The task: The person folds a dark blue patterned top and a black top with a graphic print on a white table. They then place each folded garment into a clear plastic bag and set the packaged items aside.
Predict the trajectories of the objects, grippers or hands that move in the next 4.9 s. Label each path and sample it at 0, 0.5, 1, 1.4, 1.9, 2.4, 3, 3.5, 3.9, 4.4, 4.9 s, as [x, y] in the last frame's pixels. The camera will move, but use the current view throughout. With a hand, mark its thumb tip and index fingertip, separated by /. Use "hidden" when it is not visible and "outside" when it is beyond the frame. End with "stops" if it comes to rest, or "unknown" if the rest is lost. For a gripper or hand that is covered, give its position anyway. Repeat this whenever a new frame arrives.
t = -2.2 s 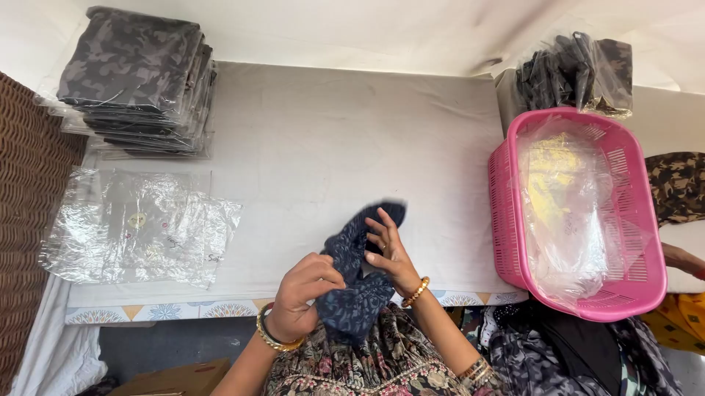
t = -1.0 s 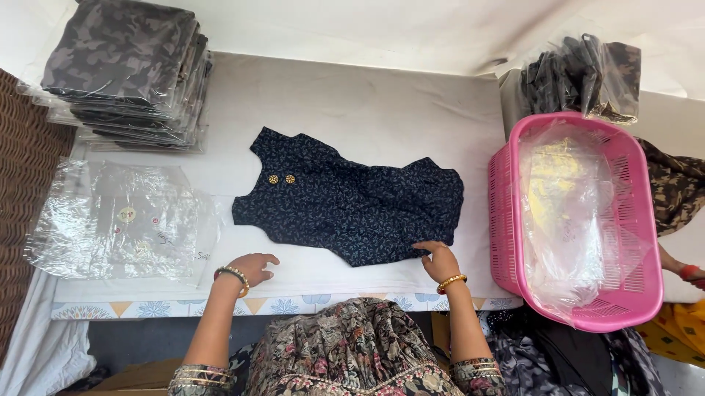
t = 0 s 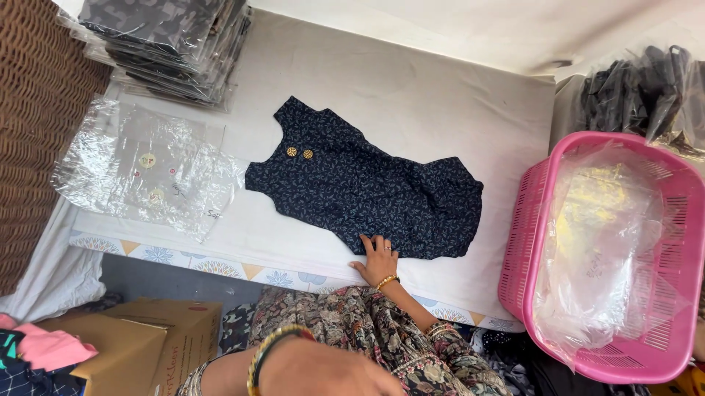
dark blue patterned top: [366, 192] [377, 198] [369, 201] [375, 269] [353, 197] [356, 154] [354, 144] [359, 196] [353, 196] [355, 191] [353, 190]
right hand: [352, 264]/[362, 237] [393, 243]/[391, 239] [462, 242]/[460, 233] [625, 309]/[636, 301] [529, 168]/[533, 150] [387, 241]/[400, 212] [446, 226]/[443, 215] [467, 258]/[465, 265] [458, 241]/[458, 247] [449, 232]/[458, 229] [451, 215]/[460, 207]

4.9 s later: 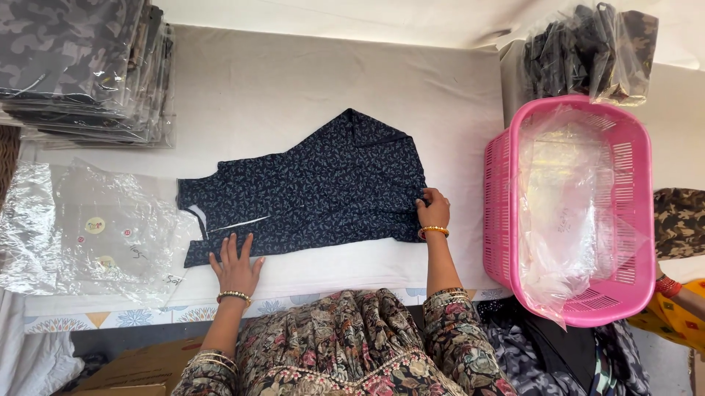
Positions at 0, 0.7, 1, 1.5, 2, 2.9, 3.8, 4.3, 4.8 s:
dark blue patterned top: [314, 196] [316, 193] [317, 194] [317, 191] [335, 205] [333, 217] [334, 229] [329, 228] [327, 226]
left hand: [263, 260]/[250, 236] [304, 258]/[304, 232] [294, 261]/[293, 234] [244, 252]/[208, 256] [249, 254]/[205, 246] [265, 190]/[263, 168] [249, 229]/[253, 223] [257, 231]/[259, 209] [343, 266]/[348, 239]
right hand: [418, 203]/[425, 193] [418, 175]/[418, 173] [429, 196]/[424, 194] [415, 216]/[440, 211] [432, 233]/[442, 232] [401, 186]/[406, 163] [445, 263]/[440, 254] [425, 215]/[437, 200] [428, 206]/[439, 202]

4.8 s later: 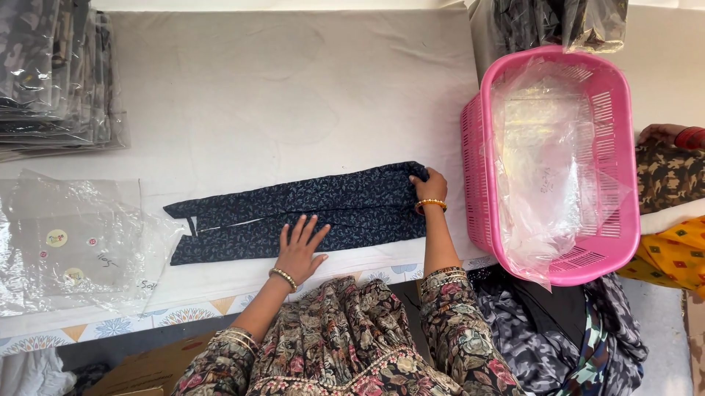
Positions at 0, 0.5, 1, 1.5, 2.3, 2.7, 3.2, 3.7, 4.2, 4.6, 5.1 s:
dark blue patterned top: [306, 215] [304, 216] [307, 215] [307, 215] [300, 221] [299, 221] [297, 220] [297, 218] [286, 222] [279, 223] [277, 223]
left hand: [325, 255]/[327, 226] [298, 244]/[292, 217] [273, 238]/[262, 211] [254, 219]/[239, 192] [342, 226]/[336, 222] [339, 233]/[335, 229] [341, 247]/[347, 224] [347, 248]/[350, 226] [340, 212]/[344, 210] [343, 227]/[334, 207] [337, 206]/[330, 187]
right hand: [408, 182]/[419, 176] [413, 197]/[423, 184] [367, 210]/[377, 184] [341, 215]/[347, 187] [409, 224]/[425, 217] [419, 224]/[421, 219] [360, 222]/[367, 198] [403, 202]/[429, 184] [342, 232]/[345, 210] [354, 231]/[352, 211] [374, 214]/[385, 199]

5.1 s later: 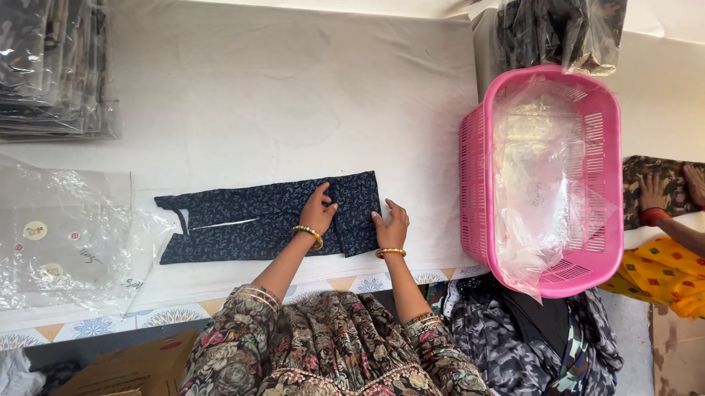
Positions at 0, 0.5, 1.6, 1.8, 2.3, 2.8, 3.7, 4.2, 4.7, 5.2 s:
dark blue patterned top: [275, 219] [281, 219] [266, 216] [251, 221] [217, 223] [223, 226] [325, 169] [324, 165] [332, 185] [333, 186]
left hand: [336, 205]/[330, 185] [373, 186]/[366, 178] [336, 211]/[336, 202] [268, 213]/[271, 210] [166, 232]/[158, 223] [169, 219]/[161, 178] [338, 237]/[332, 205] [285, 164]/[270, 153] [290, 189]/[288, 184] [303, 143]/[306, 144]
right hand: [373, 215]/[385, 201] [382, 257]/[378, 237] [339, 231]/[346, 210] [299, 246]/[299, 223] [293, 228]/[295, 212] [256, 228]/[261, 213] [381, 166]/[383, 155] [342, 188]/[344, 190] [373, 196]/[377, 191] [375, 147]/[369, 147]

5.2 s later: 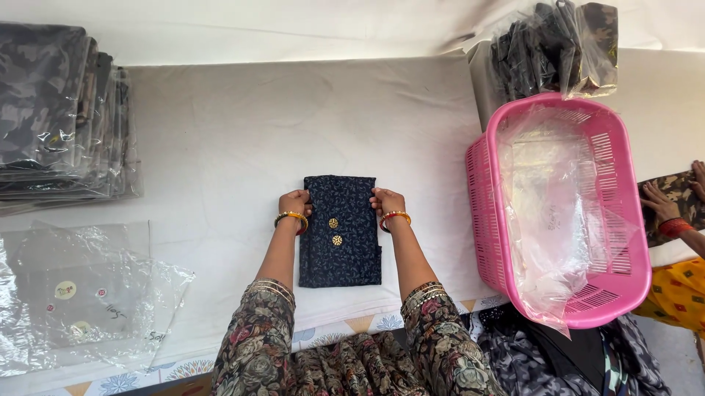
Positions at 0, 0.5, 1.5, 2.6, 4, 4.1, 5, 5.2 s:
left hand: [308, 192]/[311, 193] [310, 181]/[314, 190] [307, 180]/[303, 192] [309, 181]/[309, 190] [304, 201]/[306, 206] [307, 205]/[307, 209] [312, 233]/[306, 234] [306, 232]/[306, 236]
right hand: [378, 189]/[372, 190] [374, 183]/[372, 189] [376, 183]/[375, 187] [375, 182]/[374, 185] [379, 207]/[375, 209] [375, 209]/[373, 211] [375, 231]/[373, 232] [376, 233]/[374, 235]

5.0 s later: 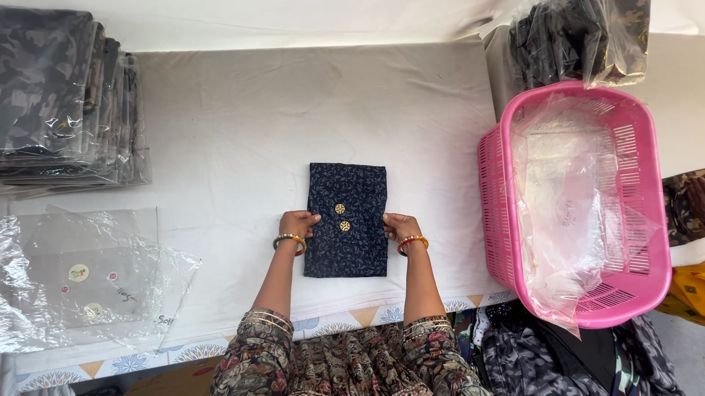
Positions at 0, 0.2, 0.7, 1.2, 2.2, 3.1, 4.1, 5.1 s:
left hand: [320, 216]/[314, 217] [314, 215]/[315, 218] [313, 220]/[307, 227] [316, 230]/[306, 237] [343, 217]/[341, 192] [317, 163]/[319, 171] [318, 171]/[319, 173] [312, 177]/[314, 181]
right hand: [383, 216]/[382, 217] [385, 218]/[383, 220] [382, 225]/[386, 228] [382, 230]/[386, 233] [347, 221]/[353, 194] [386, 167]/[383, 173] [381, 167]/[384, 172] [388, 179]/[384, 185]

